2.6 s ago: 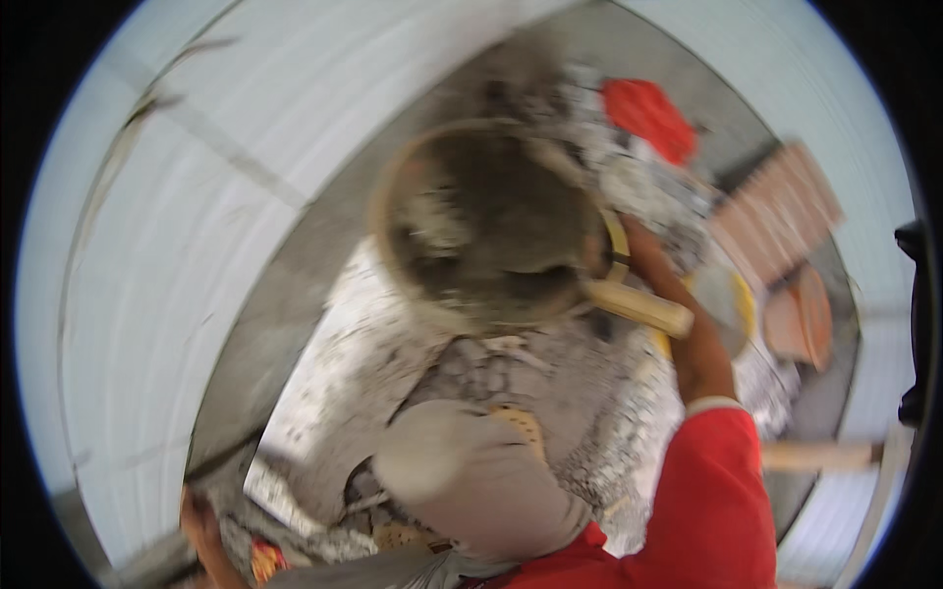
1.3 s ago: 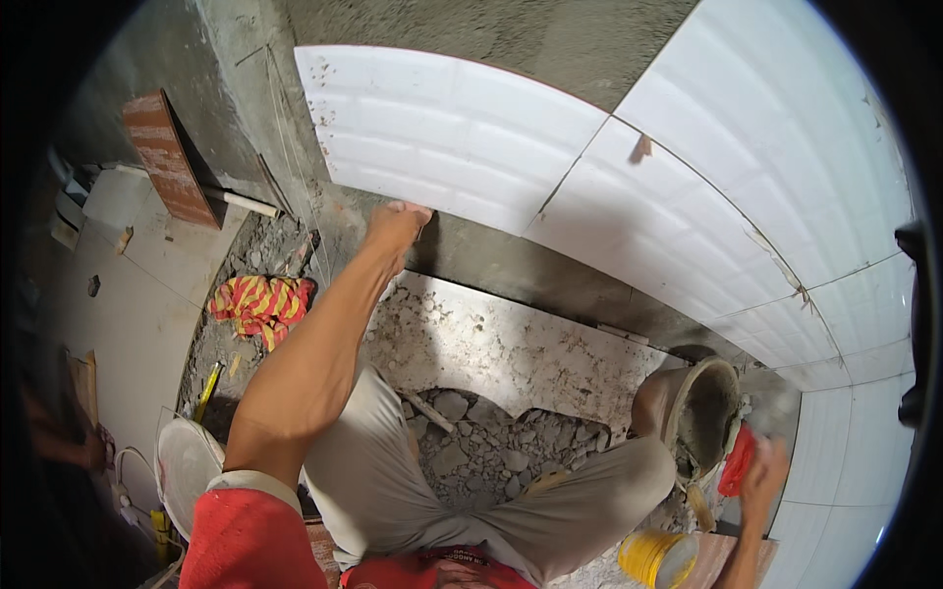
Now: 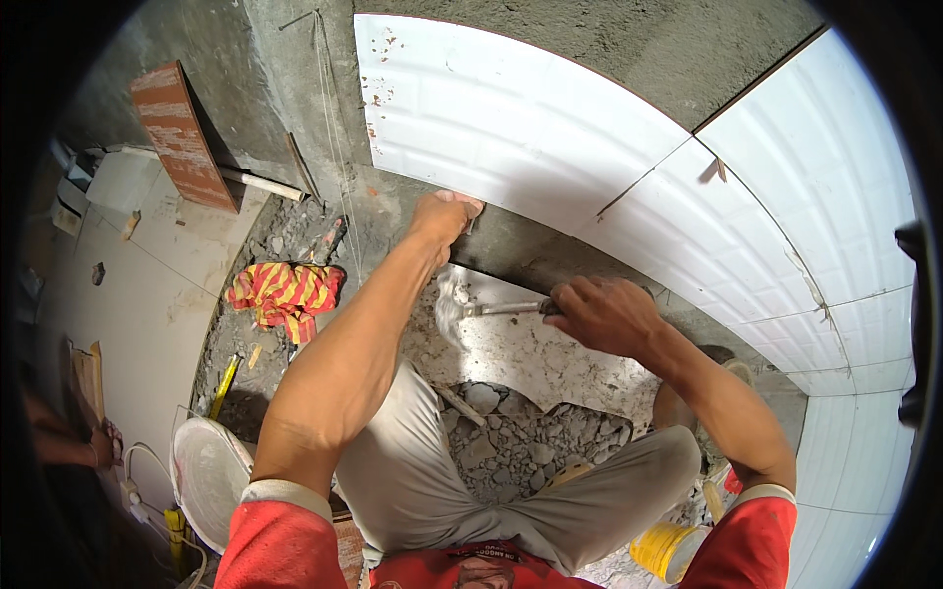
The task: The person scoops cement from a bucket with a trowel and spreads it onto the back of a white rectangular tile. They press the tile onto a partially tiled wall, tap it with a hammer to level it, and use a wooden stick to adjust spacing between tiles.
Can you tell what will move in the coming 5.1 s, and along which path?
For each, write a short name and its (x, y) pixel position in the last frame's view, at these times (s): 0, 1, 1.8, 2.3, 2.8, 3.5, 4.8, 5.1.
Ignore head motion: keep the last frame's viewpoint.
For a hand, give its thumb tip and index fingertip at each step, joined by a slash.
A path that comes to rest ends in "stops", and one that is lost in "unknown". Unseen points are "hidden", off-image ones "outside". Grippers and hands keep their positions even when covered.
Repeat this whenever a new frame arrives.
claw hammer with black grip: (513, 308) (515, 305) (526, 285) (526, 271) (523, 279) (527, 265) (523, 263) (517, 284)
right hand: (550, 320)/(568, 296) (545, 320)/(567, 301) (559, 308)/(582, 290) (557, 299)/(584, 286) (556, 307)/(583, 296) (554, 295)/(584, 286) (554, 287)/(583, 275) (552, 297)/(582, 283)

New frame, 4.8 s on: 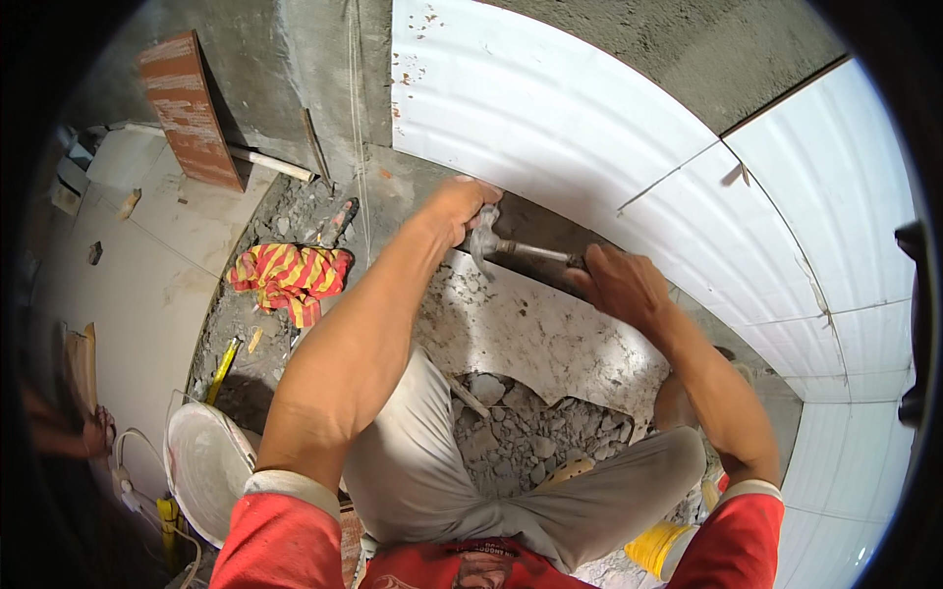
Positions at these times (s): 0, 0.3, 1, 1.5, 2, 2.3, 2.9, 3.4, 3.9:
claw hammer with black grip: (541, 253) (533, 275) (532, 328) (524, 335) (533, 336) stops
left hand: (500, 194)/(499, 191) (498, 193)/(497, 189) (482, 184)/(478, 190) (467, 160)/(457, 175) (473, 157)/(460, 171) (474, 157)/(458, 169) (467, 153)/(454, 164) stops
right hand: (569, 279)/(597, 270) (567, 290)/(596, 277) (535, 341)/(552, 329) (533, 349)/(545, 334) (720, 201)/(712, 194) (761, 137)/(768, 131) (543, 341)/(537, 324) (590, 243)/(588, 235) (588, 237)/(585, 223)

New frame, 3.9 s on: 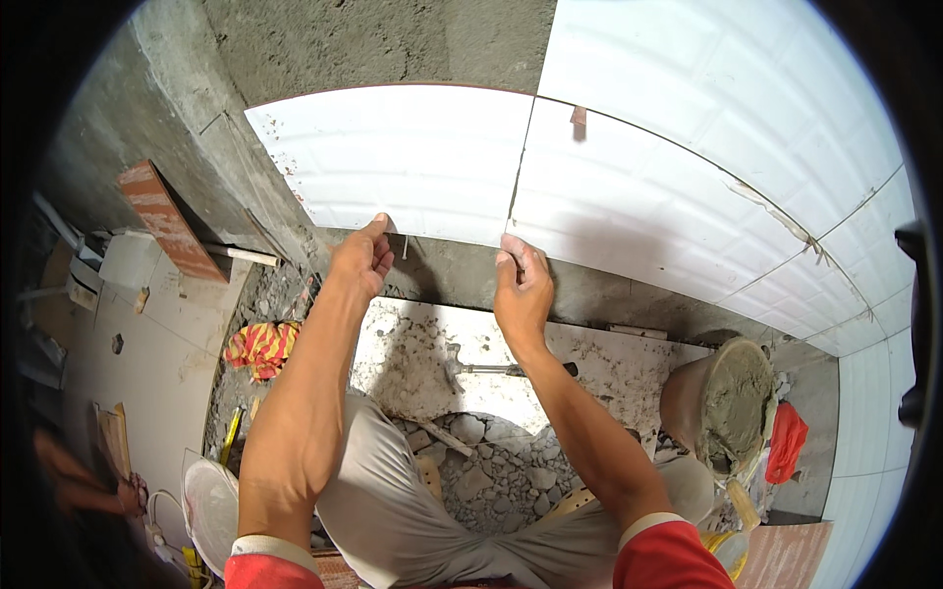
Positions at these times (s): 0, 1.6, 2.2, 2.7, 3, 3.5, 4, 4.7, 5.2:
rubber mallet with wooden handle: hidden hidden (736, 535) (695, 521) (422, 369) (428, 349) (440, 345) stops
left hand: (382, 213)/(378, 228) (323, 196)/(328, 214) (366, 204)/(368, 233) (382, 198)/(382, 232) (387, 199)/(391, 225) (390, 206)/(397, 225) (395, 204)/(404, 227) (380, 202)/(389, 226) (379, 203)/(389, 228)
right hand: (505, 255)/(504, 243) (767, 511)/(758, 512) (728, 521)/(730, 520) (741, 473)/(716, 434) (415, 386)/(406, 391) (419, 364)/(414, 370) (431, 358)/(426, 368) (435, 362)/(432, 377) (436, 360)/(432, 374)

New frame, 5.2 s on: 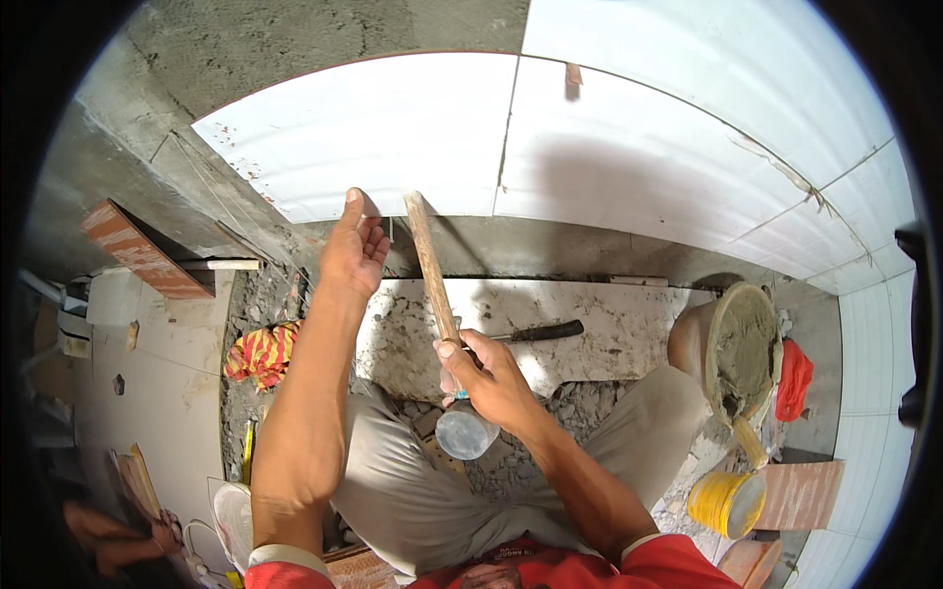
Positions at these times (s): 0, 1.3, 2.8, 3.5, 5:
rubber mallet with wooden handle: (446, 330) (473, 312) (603, 274) (597, 258) (596, 258)
left hand: (354, 188)/(369, 211) (337, 181)/(373, 217) (331, 180)/(366, 223) stops
right hand: (442, 345)/(439, 358) (477, 342)/(470, 348) (613, 294)/(617, 269) (615, 280)/(618, 252) (611, 280)/(611, 250)

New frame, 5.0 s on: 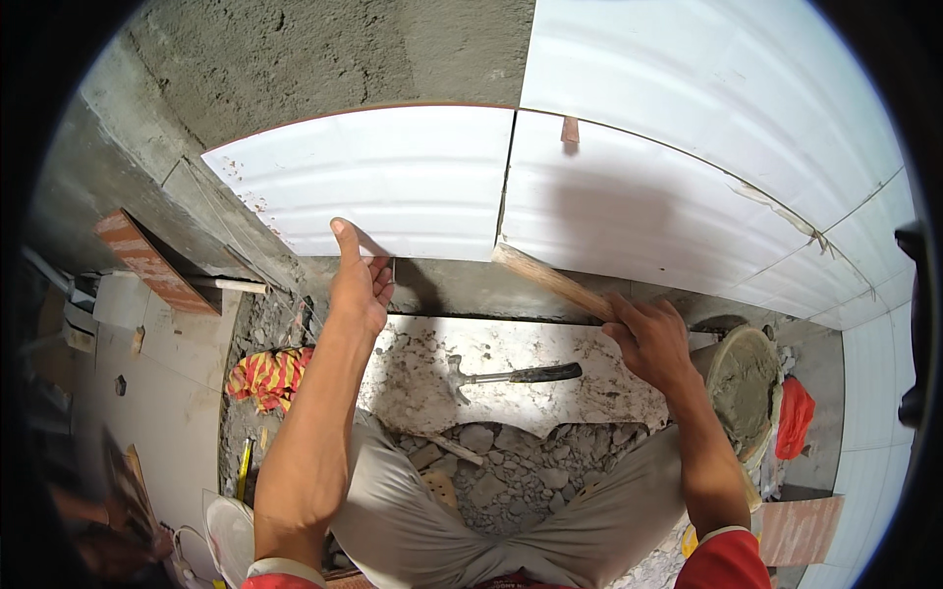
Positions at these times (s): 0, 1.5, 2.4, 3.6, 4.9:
rubber mallet with wooden handle: (595, 305) (532, 395) (605, 457) stops
thin guide string: hidden (207, 237) (297, 223) (454, 154) (498, 106)
left hand: (333, 221)/(379, 259) (241, 246)/(245, 265) (342, 287)/(373, 268) (593, 496)/(582, 457) (589, 461)/(577, 401)
right hand: (608, 328)/(611, 297) (547, 403)/(543, 387) (460, 313)/(458, 313) (714, 228)/(705, 234) (767, 193)/(763, 208)

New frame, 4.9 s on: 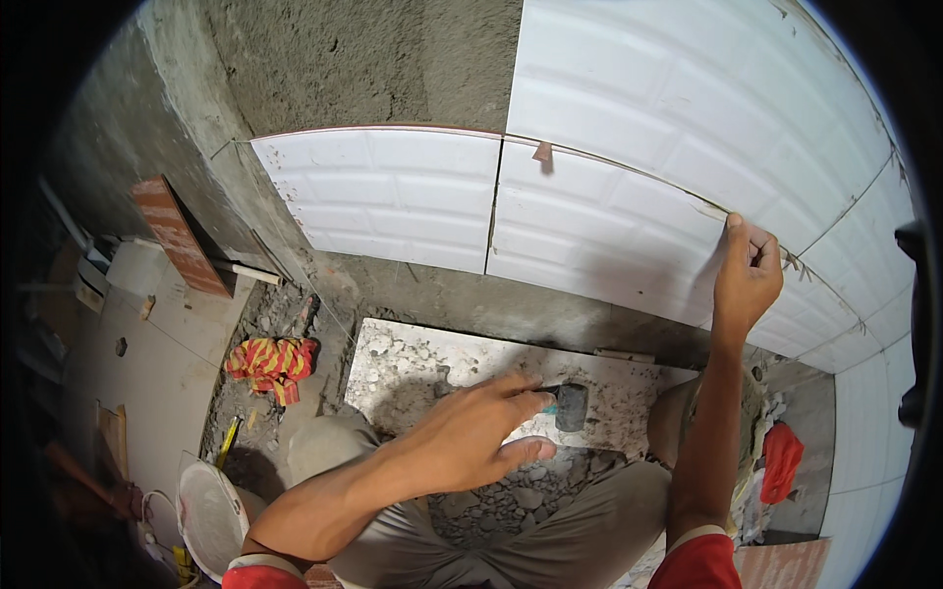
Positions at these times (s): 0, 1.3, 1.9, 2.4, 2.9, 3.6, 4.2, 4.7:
small reddish tile shard spacer: (542, 153) (549, 151) (621, 239) (583, 372) (578, 370) (551, 375) hidden hidden
thin guide string: (501, 137) (495, 134) (496, 133) (505, 130) (531, 131) (514, 119) (512, 99) (506, 114)
left hand: (549, 451)/(544, 397) (554, 148)/(564, 180) (627, 255)/(624, 292) (578, 390)/(548, 411) (568, 389)/(551, 413) (544, 394)/(520, 405) (444, 435)/(439, 434) (487, 403)/(480, 389)
right hand: (738, 217)/(735, 233) (734, 218)/(733, 234) (735, 217)/(734, 235) (739, 217)/(742, 229) (747, 225)/(745, 236) (755, 226)/(755, 240) (760, 223)/(765, 229) (756, 221)/(756, 236)

